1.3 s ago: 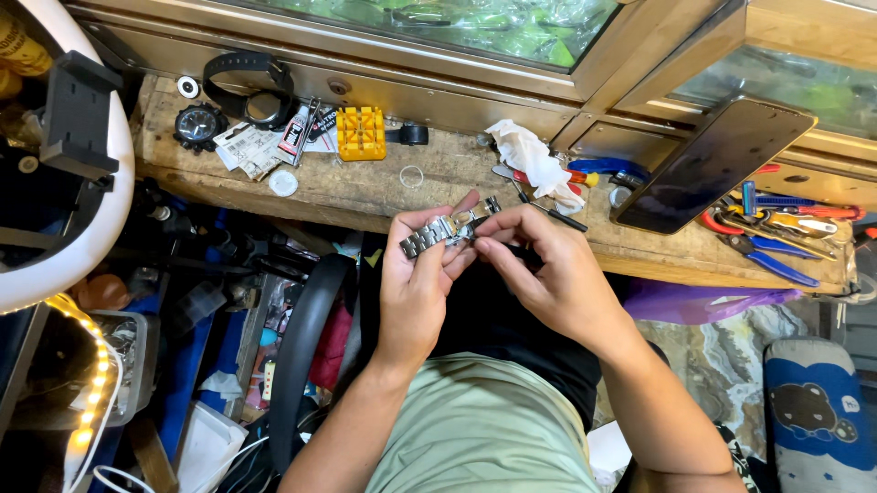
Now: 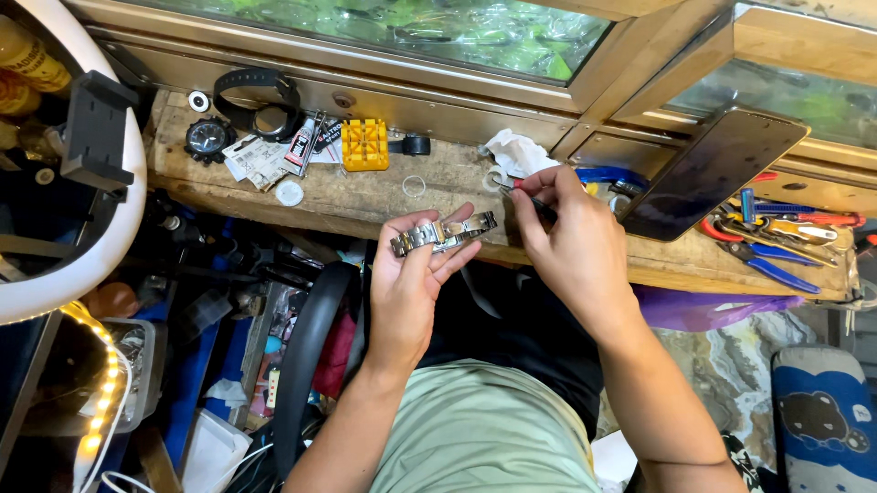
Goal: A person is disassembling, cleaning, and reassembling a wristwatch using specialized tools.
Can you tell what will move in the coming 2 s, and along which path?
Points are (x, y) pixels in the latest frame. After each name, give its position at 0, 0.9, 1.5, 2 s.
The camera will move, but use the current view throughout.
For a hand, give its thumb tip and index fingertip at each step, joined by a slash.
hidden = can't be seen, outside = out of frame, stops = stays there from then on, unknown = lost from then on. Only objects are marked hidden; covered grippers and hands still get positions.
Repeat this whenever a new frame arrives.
silver metal-band wristwatch: (443, 233) (456, 234) (446, 203) (446, 190)
black tweezers: (537, 203) (524, 230) (474, 176) (493, 166)
left hand: (427, 232)/(431, 218) (440, 240)/(446, 219) (443, 222)/(430, 218) (425, 217)/(417, 205)
right hand: (515, 199)/(528, 194) (498, 226)/(481, 202) (479, 183)/(461, 174) (471, 168)/(461, 148)

